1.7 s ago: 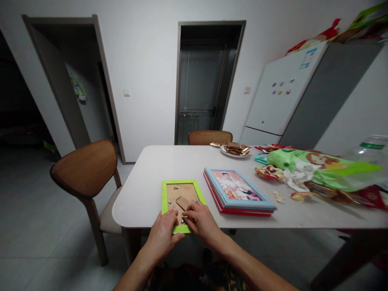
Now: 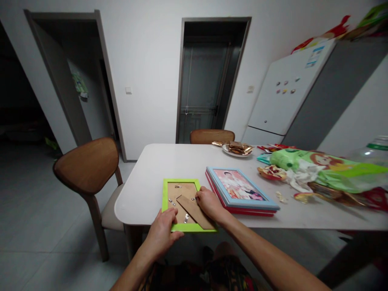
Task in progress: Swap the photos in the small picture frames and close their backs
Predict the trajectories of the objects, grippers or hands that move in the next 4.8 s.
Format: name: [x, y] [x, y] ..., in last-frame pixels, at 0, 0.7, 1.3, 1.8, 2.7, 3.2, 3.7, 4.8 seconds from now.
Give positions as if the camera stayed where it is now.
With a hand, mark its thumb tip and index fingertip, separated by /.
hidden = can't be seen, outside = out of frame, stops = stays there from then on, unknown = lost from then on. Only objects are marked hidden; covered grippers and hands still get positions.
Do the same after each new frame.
lime green picture frame: [185, 205] [186, 205] [185, 204] [185, 205] [186, 206] [189, 182] [253, 163] [209, 171]
photo of a woman in a yellow-green dress: hidden hidden hidden hidden hidden hidden [237, 159] [206, 171]
light blue picture frame: [239, 187] [239, 187] [239, 187] [239, 187] [239, 187] [239, 187] [239, 187] [208, 190]
red picture frame: [246, 210] [246, 210] [246, 210] [246, 210] [246, 210] [246, 210] [246, 210] [207, 194]
red picture frame: [247, 214] [247, 214] [247, 214] [247, 214] [247, 214] [247, 214] [247, 214] [207, 197]
left hand: [181, 235]/[180, 213] [179, 234]/[180, 215] [179, 234]/[180, 214] [180, 234]/[180, 215] [182, 240]/[183, 219] [187, 194]/[183, 191] [242, 176]/[235, 170] [193, 175]/[192, 173]
right hand: [199, 197]/[198, 202] [200, 200]/[198, 202] [178, 202]/[176, 203] [173, 203]/[170, 205] [180, 181]/[182, 182] [205, 190]/[200, 189] [258, 173]/[257, 163] [223, 176]/[221, 180]

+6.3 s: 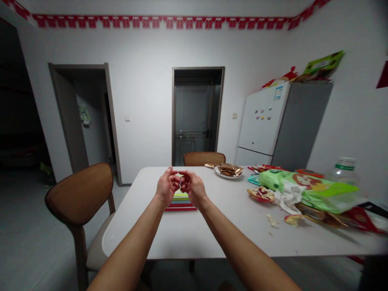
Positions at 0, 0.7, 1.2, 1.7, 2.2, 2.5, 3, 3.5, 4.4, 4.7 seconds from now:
lime green picture frame: [180, 194] [180, 194] [175, 192] [191, 217] [187, 242] [186, 243] [186, 241] stops
brown backing board with stand: hidden hidden hidden [192, 216] [186, 241] stops
photo of a woman in a yellow-green dress: hidden [173, 184] [176, 191] hidden hidden hidden hidden hidden hidden hidden
left hand: [174, 166]/[179, 172] [163, 174]/[172, 188] [171, 198]/[173, 198] [195, 257]/[201, 225] [197, 288]/[205, 258] [195, 288]/[201, 262] [169, 246]/[168, 228] [169, 247]/[168, 229] [167, 247]/[166, 228] [167, 247]/[165, 228]
right hand: [186, 171]/[179, 172] [173, 178]/[173, 189] [175, 208]/[172, 202] [205, 207]/[202, 195] [205, 241]/[196, 229] [205, 237]/[203, 228] [203, 234]/[199, 227] [200, 230]/[200, 228] [170, 237]/[171, 237] [171, 233]/[171, 232]

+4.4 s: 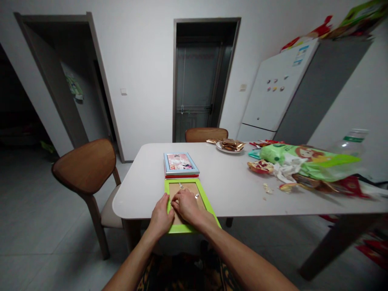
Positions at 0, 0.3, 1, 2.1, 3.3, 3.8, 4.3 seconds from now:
brown backing board with stand: [187, 204] [186, 203] [185, 204] [187, 203] [160, 194] [145, 200] [153, 203]
left hand: [170, 209]/[169, 195] [170, 210]/[168, 195] [170, 210]/[169, 195] [170, 210]/[170, 195] [149, 192]/[149, 188] [136, 197]/[137, 196] [150, 197]/[148, 188]
right hand: [173, 202]/[174, 202] [174, 199]/[174, 198] [181, 186]/[180, 187] [184, 217]/[182, 216] [190, 195]/[190, 187] [205, 199]/[204, 191] [209, 197]/[208, 184]

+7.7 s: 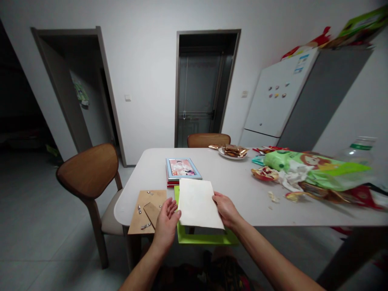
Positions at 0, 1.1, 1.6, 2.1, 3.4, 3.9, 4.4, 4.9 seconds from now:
brown backing board with stand: [149, 211] [149, 211] [150, 209] [172, 206] [205, 210] stops
photo of a woman in a yellow-green dress: [199, 203] [199, 211] [198, 204] [198, 204] hidden hidden hidden hidden
left hand: [179, 210]/[173, 197] [193, 239]/[191, 218] [141, 233]/[143, 215] [168, 228]/[169, 212] [196, 248]/[194, 231] [197, 247]/[193, 233] [196, 246]/[192, 230] [193, 248]/[192, 224]
right hand: [208, 199]/[202, 192] [209, 203]/[210, 199] [160, 223]/[161, 211] [190, 225]/[183, 213] [215, 208]/[210, 206] [212, 203]/[209, 204] [215, 206]/[210, 204] [186, 210]/[185, 215]

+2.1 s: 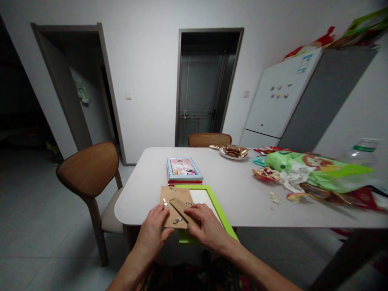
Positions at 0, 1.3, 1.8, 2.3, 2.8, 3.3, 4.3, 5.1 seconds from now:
brown backing board with stand: [177, 207] [205, 211] [205, 211] [205, 211] [204, 209] [202, 210] [197, 210] [198, 209]
left hand: [169, 227]/[170, 211] [197, 248]/[195, 230] [198, 247]/[194, 232] [197, 246]/[193, 230] [194, 247]/[193, 223] [195, 248]/[193, 232] [195, 247]/[192, 228] [195, 247]/[192, 233]
right hand: [191, 225]/[184, 213] [216, 208]/[211, 206] [213, 203]/[210, 204] [216, 206]/[211, 204] [187, 210]/[186, 214] [187, 212]/[183, 216] [191, 189]/[192, 190] [206, 228]/[198, 228]

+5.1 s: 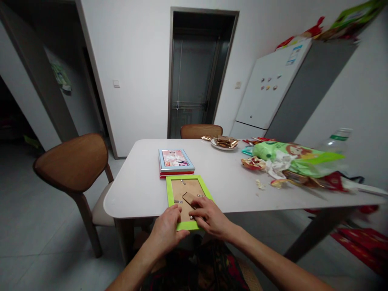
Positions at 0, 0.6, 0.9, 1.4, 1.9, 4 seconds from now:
lime green picture frame: [189, 200] [190, 201] [189, 201] [201, 182] [226, 176] [229, 177]
photo of a woman in a yellow-green dress: hidden hidden hidden [204, 180] [225, 175] [228, 176]
light blue picture frame: [175, 159] [175, 159] [175, 159] [175, 159] [175, 159] [189, 193]
left hand: [186, 235]/[183, 222] [191, 236]/[191, 218] [196, 227]/[203, 213] [206, 185]/[192, 174] [225, 193]/[221, 184] [195, 227]/[204, 203]
right hand: [197, 217]/[189, 217] [209, 213]/[203, 199] [224, 202]/[219, 195] [212, 194]/[207, 187] [248, 179]/[244, 174] [207, 191]/[200, 184]

